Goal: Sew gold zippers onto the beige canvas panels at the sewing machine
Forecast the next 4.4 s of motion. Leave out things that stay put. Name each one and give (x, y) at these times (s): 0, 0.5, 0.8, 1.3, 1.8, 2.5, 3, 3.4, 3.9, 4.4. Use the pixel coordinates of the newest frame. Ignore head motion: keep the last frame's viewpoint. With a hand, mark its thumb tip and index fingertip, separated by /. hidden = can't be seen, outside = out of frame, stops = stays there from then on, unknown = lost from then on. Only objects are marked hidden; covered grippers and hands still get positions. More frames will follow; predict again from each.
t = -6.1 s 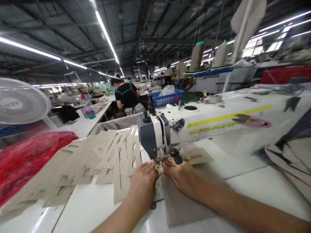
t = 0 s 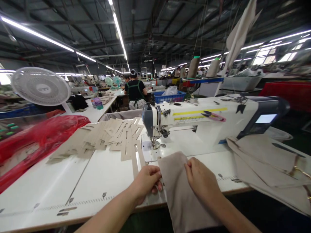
beige canvas panel with gold zipper: (184, 191) (182, 179) (183, 172) (178, 165) (181, 167) (177, 168) (175, 170) (179, 169) (177, 167) (175, 169)
beige slotted strip: (140, 163) (140, 163) (140, 163) (140, 163) (140, 163) (146, 177) (150, 188) (155, 185) (155, 183) (137, 180)
left hand: (168, 173)/(169, 177) (152, 162)/(155, 167) (170, 200)/(161, 160) (170, 190)/(160, 151) (172, 199)/(160, 156) (165, 191)/(155, 151) (144, 208)/(150, 180) (150, 175)/(156, 154) (154, 173)/(159, 152) (129, 174)/(141, 162)
right hand: (187, 164)/(188, 169) (189, 154)/(191, 156) (183, 146)/(183, 146) (185, 149)/(183, 146) (185, 149)/(182, 144) (164, 161)/(157, 151) (169, 152)/(167, 142) (181, 146)/(183, 149) (182, 148)/(181, 148) (161, 163)/(156, 151)

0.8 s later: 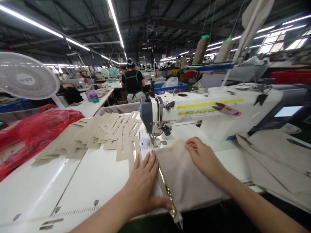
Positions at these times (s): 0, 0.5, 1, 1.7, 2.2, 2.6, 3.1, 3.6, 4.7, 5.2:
beige canvas panel with gold zipper: (187, 176) (182, 167) (184, 170) (180, 171) (178, 172) (182, 170) (179, 168) (178, 170) (177, 161) (181, 162)
beige slotted strip: (135, 157) (135, 157) (135, 157) (143, 177) (149, 194) (155, 190) (155, 189) (134, 186) (153, 169) (152, 167)
left hand: (173, 210)/(161, 160) (173, 199)/(161, 150) (175, 210)/(161, 156) (167, 200)/(155, 150) (142, 217)/(149, 185) (150, 179)/(155, 154) (153, 176)/(159, 152) (124, 179)/(138, 165) (144, 164)/(156, 152) unknown
right hand: (188, 145)/(187, 145) (189, 148)/(186, 143) (190, 148)/(186, 142) (164, 161)/(157, 149) (170, 151)/(168, 140) (184, 143)/(187, 147) (185, 147)/(184, 147) (161, 164)/(156, 150) (156, 164)/(152, 150) (156, 164)/(155, 149)

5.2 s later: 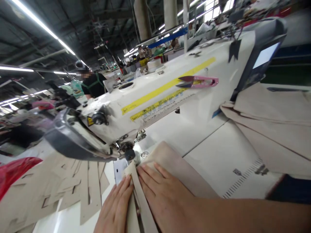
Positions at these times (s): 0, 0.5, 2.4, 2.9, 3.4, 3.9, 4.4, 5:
beige canvas panel with gold zipper: (173, 181) (170, 189) (167, 167) (168, 165) (170, 168) (169, 173) (168, 169) (168, 170)
beige slotted strip: (138, 207) (141, 216) (137, 188) (136, 183) (144, 191) (148, 196) stops
right hand: (139, 209)/(134, 177) (151, 201)/(131, 184) (139, 181)/(131, 163) (139, 187)/(132, 162) (144, 183)/(139, 159) (154, 181)/(139, 166) (152, 182)/(135, 168) (153, 178)/(137, 166)

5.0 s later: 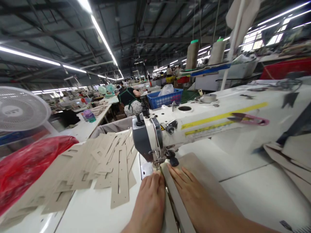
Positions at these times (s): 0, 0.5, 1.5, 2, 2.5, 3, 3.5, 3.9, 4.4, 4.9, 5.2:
beige canvas panel with gold zipper: (197, 188) (191, 176) (189, 176) (185, 164) (185, 161) (186, 162) (187, 163) (186, 165) (185, 167) (185, 158) (182, 160)
beige slotted strip: (173, 206) (169, 194) (164, 182) (162, 167) (158, 168) (158, 167) (161, 165) (161, 166) (163, 174) (162, 166) (160, 168)
left hand: (159, 191)/(165, 178) (156, 182)/(165, 175) (158, 191)/(167, 186) (153, 179)/(161, 177) (155, 180)/(152, 194) (171, 206)/(173, 190) (172, 202)/(171, 193) (171, 205)/(172, 195) (161, 197)/(169, 191) (160, 183)/(166, 180) (159, 181)/(163, 181)
right hand: (178, 191)/(165, 172) (167, 182)/(161, 163) (175, 214)/(169, 215) (168, 188)/(164, 192) (165, 175)/(162, 177) (167, 168)/(162, 169) (167, 167)/(167, 170) unknown

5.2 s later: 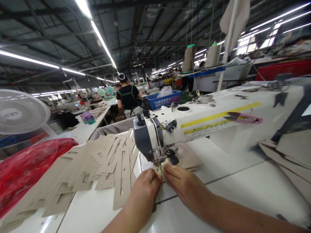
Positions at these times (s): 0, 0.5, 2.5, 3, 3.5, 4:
beige canvas panel with gold zipper: (182, 159) (181, 156) (185, 189) (190, 187) (204, 195) (195, 192)
beige slotted strip: (160, 168) (160, 169) (176, 162) (189, 178) (186, 170) (188, 164)
left hand: (160, 181)/(164, 181) (159, 175)/(161, 178) (147, 175)/(147, 186) (213, 224)/(220, 216) (157, 182)/(161, 179) (157, 177)/(162, 176)
right hand: (170, 176)/(161, 174) (167, 171)/(162, 175) (176, 166)/(183, 178) unknown

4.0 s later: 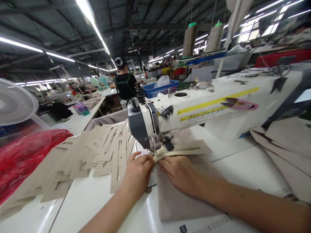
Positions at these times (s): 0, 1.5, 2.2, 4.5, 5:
beige canvas panel with gold zipper: (187, 175) (183, 172) (182, 174) (189, 178) (195, 188)
beige slotted strip: (182, 150) (181, 147) (172, 171) (167, 187) (170, 196)
left hand: (152, 163)/(157, 162) (153, 158)/(155, 161) (150, 178)/(157, 179) (157, 182)/(165, 171) (154, 187)/(161, 178)
right hand: (163, 165)/(159, 168) (161, 155)/(155, 160) (187, 184)/(180, 184) (176, 146)/(174, 149) (181, 144)/(181, 144)

